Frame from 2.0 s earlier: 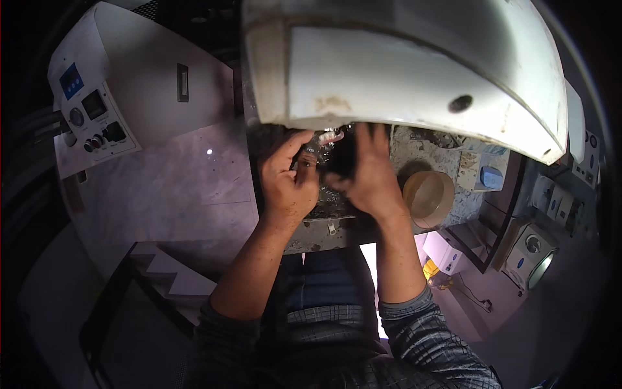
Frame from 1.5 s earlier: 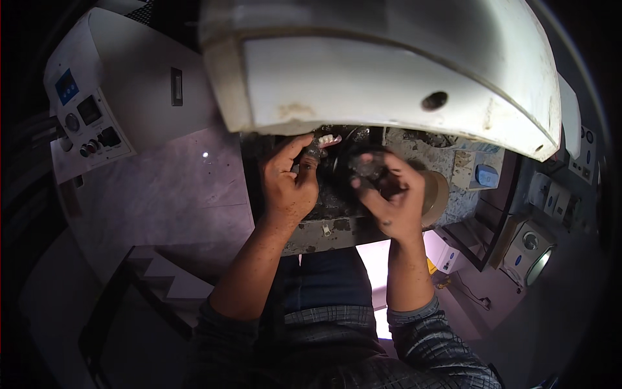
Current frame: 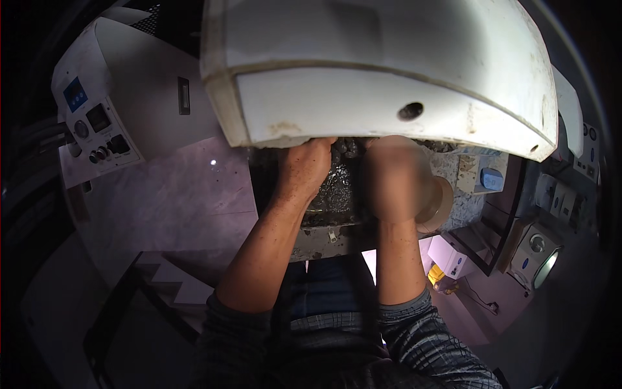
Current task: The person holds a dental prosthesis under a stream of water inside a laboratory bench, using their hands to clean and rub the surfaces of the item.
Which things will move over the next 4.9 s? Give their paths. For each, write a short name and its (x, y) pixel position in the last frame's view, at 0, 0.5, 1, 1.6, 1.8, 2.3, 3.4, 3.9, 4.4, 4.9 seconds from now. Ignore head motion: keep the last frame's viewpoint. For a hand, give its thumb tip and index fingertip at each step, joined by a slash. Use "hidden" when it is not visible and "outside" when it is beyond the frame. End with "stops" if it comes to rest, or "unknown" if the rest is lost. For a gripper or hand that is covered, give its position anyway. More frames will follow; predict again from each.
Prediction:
left hand: (331, 137)/(329, 124) (317, 149)/(326, 133) (314, 146)/(323, 127) (320, 146)/(328, 133) (319, 146)/(323, 132) (316, 133)/(322, 123) (319, 144)/(325, 129) (310, 144)/(319, 130) (314, 143)/(318, 133) (319, 141)/(327, 132)
right hand: (365, 140)/(361, 132) (351, 140)/(346, 131) (351, 138)/(347, 132) (350, 138)/(347, 134) (348, 137)/(345, 134) (346, 134)/(343, 126) (347, 141)/(343, 135) stops

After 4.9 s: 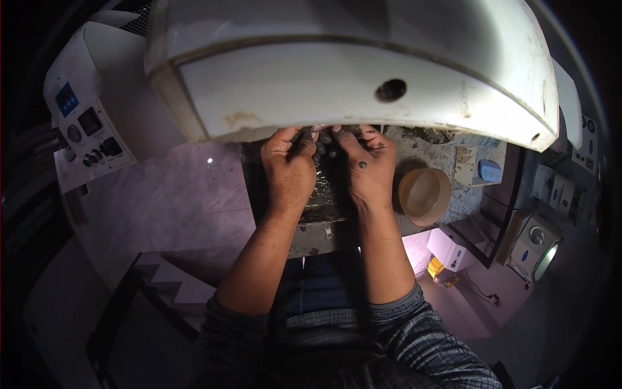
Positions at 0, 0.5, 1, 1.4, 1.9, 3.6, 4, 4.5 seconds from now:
pink partial denture with white teeth: (321, 128) (321, 127) (319, 126) (316, 133) (317, 154) (321, 167) (332, 169) (330, 153)
left hand: (312, 135)/(319, 126) (313, 131)/(318, 121) (310, 133)/(318, 120) (313, 139)/(315, 125) (299, 163)/(301, 152) (305, 183)/(298, 167) (317, 180)/(314, 162) (324, 153)/(326, 146)
right hand: (340, 131)/(337, 125) (345, 128)/(341, 120) (341, 129)/(337, 123) (339, 132)/(335, 126) (332, 161)/(342, 132) (352, 191)/(354, 166) (354, 187)/(355, 162) (374, 177)/(373, 141)

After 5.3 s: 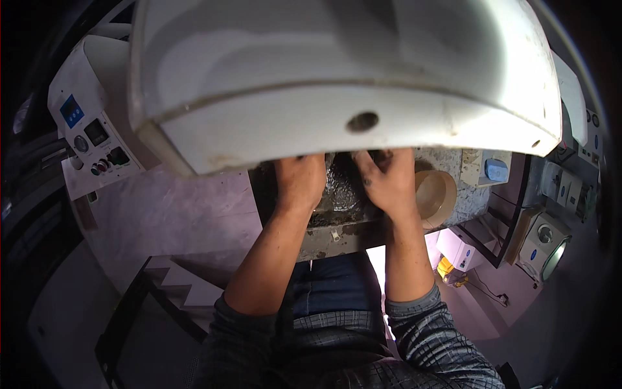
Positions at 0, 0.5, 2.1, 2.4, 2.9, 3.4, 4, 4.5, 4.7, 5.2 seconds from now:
pink partial denture with white teeth: (338, 163) (338, 166) hidden hidden hidden hidden (309, 155) (308, 153) (303, 146) (295, 143)
left hand: (323, 137)/(327, 125) (336, 163)/(333, 160) (319, 166)/(314, 151) (313, 159)/(310, 148) (316, 160)/(314, 149) (310, 165)/(312, 146) (297, 162)/(298, 142) (302, 164)/(302, 140) (299, 159)/(298, 138) (305, 154)/(303, 138)
right hand: (359, 152)/(356, 141) (349, 187)/(350, 163) (332, 123)/(354, 96) (345, 150)/(355, 128) (333, 186)/(340, 177) (333, 136)/(343, 102) (329, 167)/(315, 138) (326, 151)/(304, 130) (332, 190)/(316, 170) (325, 177)/(326, 170)

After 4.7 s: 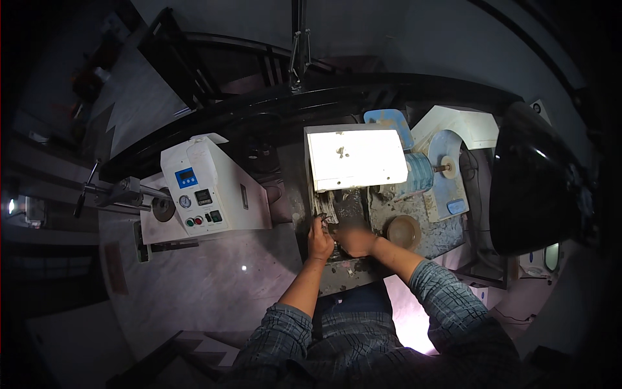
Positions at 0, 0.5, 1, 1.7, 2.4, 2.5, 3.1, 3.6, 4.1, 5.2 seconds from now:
pink partial denture with white teeth: (324, 220) (319, 219) (315, 218) (325, 204) (330, 205) (328, 202) (330, 207) (326, 218) hidden hidden
left hand: (322, 228)/(321, 216) (325, 224)/(323, 215) (317, 217)/(318, 217) (324, 209)/(325, 204) (324, 208)/(325, 205) (325, 208)/(325, 206) (325, 212)/(324, 204) (328, 217)/(326, 211) (329, 220)/(327, 213) (325, 209)/(327, 206)
right hand: (343, 244)/(333, 234) (339, 240)/(339, 237) (344, 224)/(345, 209) (340, 206)/(340, 206) (341, 208)/(342, 212) (341, 207)/(341, 210) (342, 214)/(344, 207) (347, 254)/(341, 243) (351, 223)/(347, 213) (347, 229)/(349, 221)

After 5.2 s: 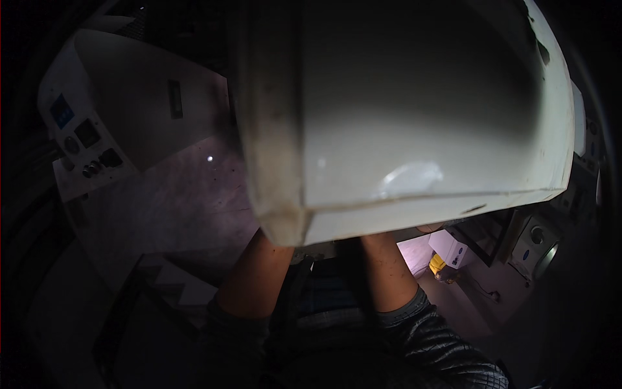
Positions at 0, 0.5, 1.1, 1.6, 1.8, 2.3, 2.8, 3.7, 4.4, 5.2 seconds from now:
left hand: (305, 133)/(310, 125) (299, 145)/(302, 137) (301, 147)/(303, 141) (301, 134)/(304, 129) (302, 143)/(305, 138) (307, 151)/(310, 147) (306, 135)/(307, 133) (308, 137)/(310, 137) (312, 136)/(315, 129) (320, 150)/(318, 149)
right hand: (341, 174)/(347, 163) (340, 178)/(350, 166) (335, 178)/(349, 164) (337, 171)/(346, 160) (337, 172)/(346, 160) (337, 170)/(350, 156) (341, 170)/(345, 158) (343, 162)/(345, 156) (341, 160)/(344, 159) (350, 160)/(356, 154)

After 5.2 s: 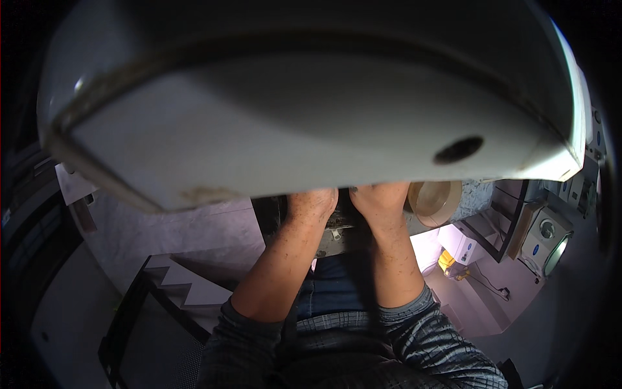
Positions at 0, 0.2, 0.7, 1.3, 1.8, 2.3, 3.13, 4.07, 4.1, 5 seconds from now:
left hand: (319, 143)/(316, 141) (319, 142)/(316, 138) (316, 147)/(318, 145) (308, 150)/(319, 152) (319, 153)/(312, 151) (305, 147)/(316, 138) (308, 147)/(309, 129) (312, 123)/(315, 123) (311, 123)/(313, 123) (311, 139)/(317, 128)
right hand: (350, 151)/(355, 144) (348, 149)/(353, 140) (349, 152)/(353, 144) (351, 155)/(355, 148) (355, 151)/(359, 138) (352, 148)/(354, 141) (353, 164)/(349, 145) (339, 148)/(338, 142) (339, 147)/(339, 141) (351, 154)/(349, 144)

